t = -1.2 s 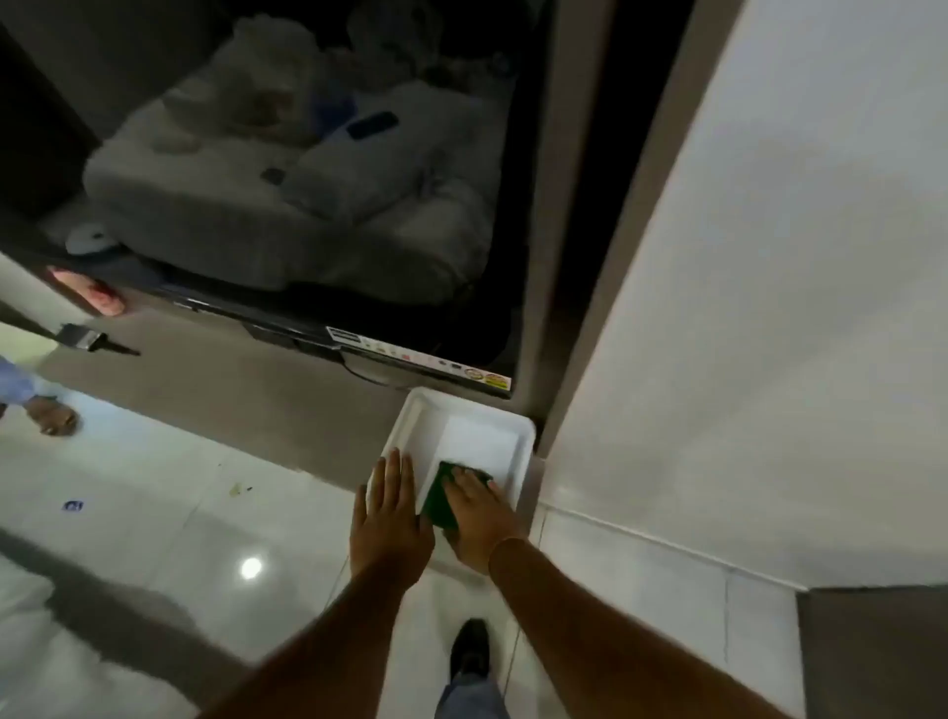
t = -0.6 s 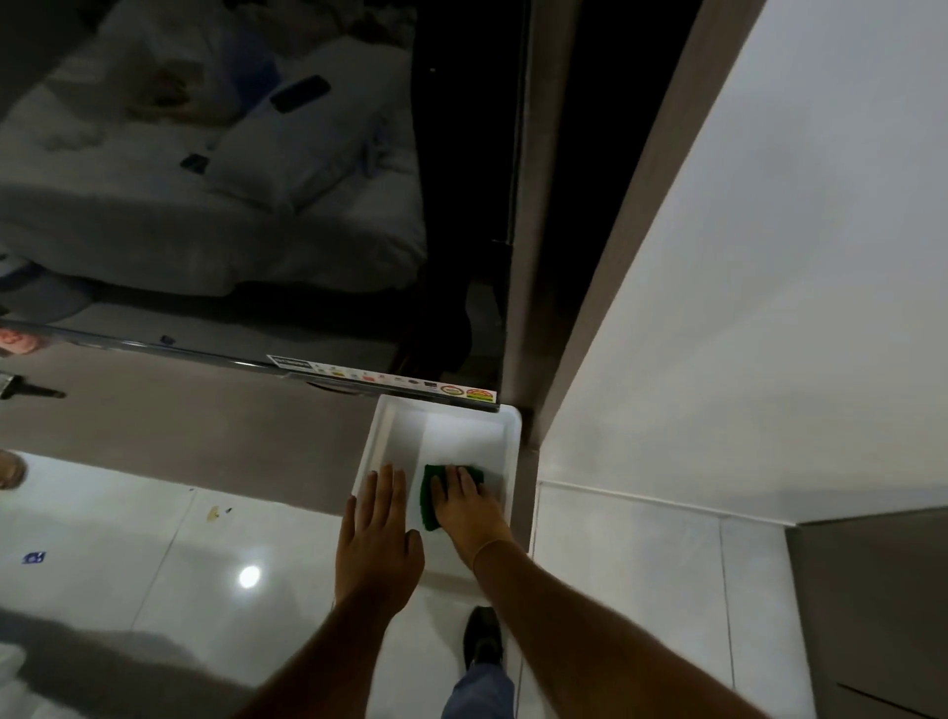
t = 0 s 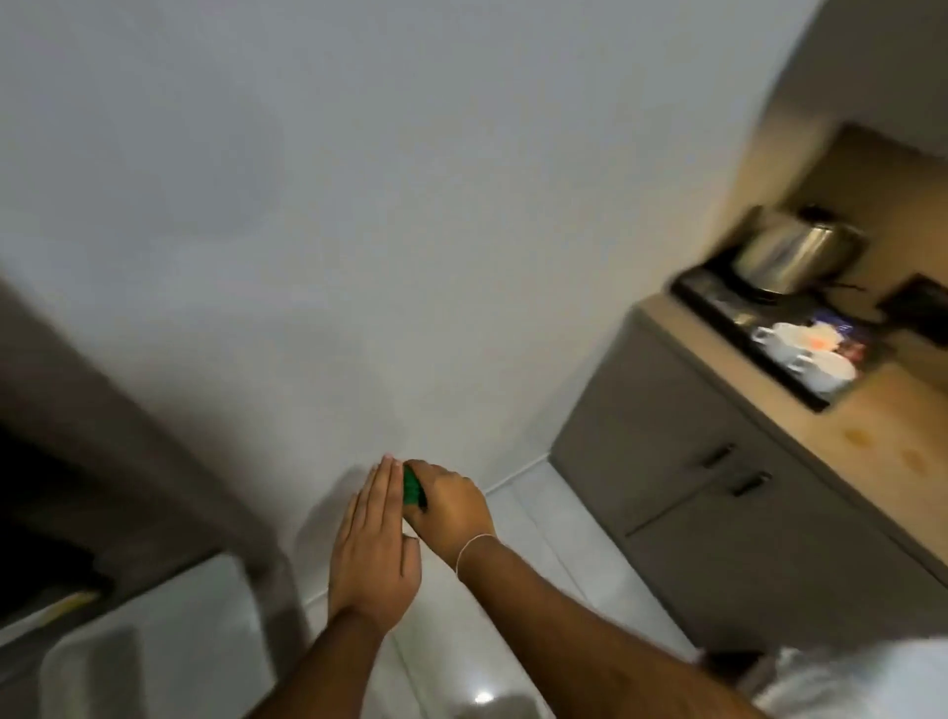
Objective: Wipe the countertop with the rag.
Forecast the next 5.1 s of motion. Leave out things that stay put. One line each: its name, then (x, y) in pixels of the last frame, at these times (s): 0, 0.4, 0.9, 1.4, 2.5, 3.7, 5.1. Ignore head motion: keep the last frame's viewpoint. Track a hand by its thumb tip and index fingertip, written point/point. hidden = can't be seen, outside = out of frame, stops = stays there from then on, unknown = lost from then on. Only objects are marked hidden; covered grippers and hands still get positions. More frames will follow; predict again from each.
green rag: (413, 486) (727, 455) (922, 477) outside (881, 424) outside outside
left hand: (403, 536)/(391, 464) (679, 474)/(686, 426) (864, 459)/(879, 418) (831, 462)/(831, 421) (809, 487)/(806, 406) (816, 500)/(841, 418) (818, 500)/(840, 417)
right hand: (401, 492)/(403, 478) (719, 464)/(720, 450) (916, 476)/(924, 469) (929, 488)/outside (872, 445)/(876, 406) outside outside

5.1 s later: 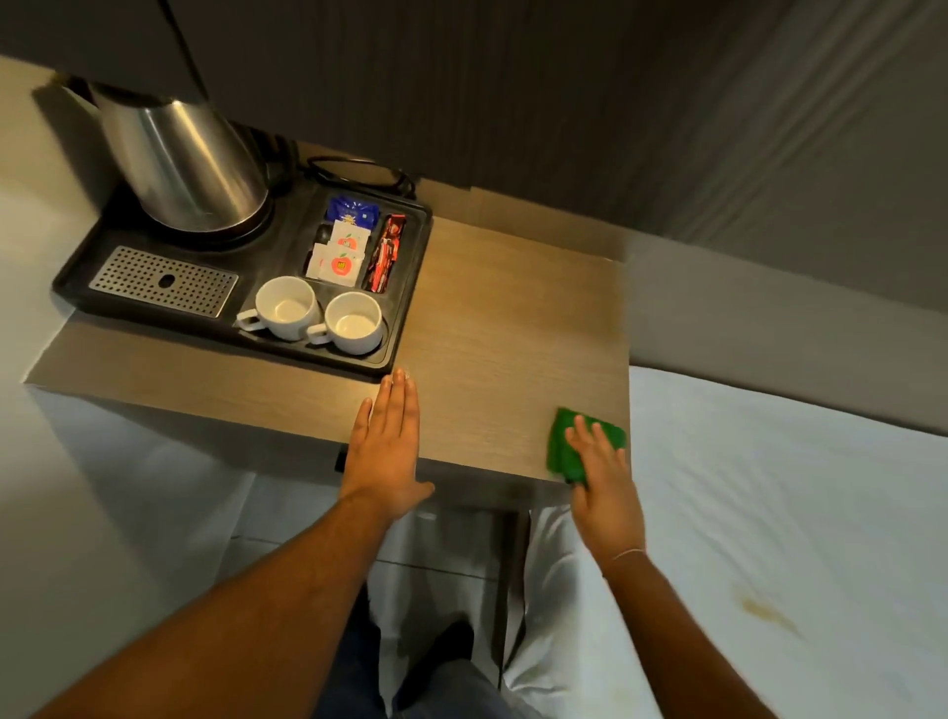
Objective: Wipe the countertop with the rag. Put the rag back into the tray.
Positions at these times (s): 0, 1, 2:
green rag: (581, 443) (248, 330) outside
left hand: (438, 485)/(403, 378) (159, 443)/(66, 360) unknown
right hand: (580, 482)/(574, 424) (284, 372)/(232, 306) outside

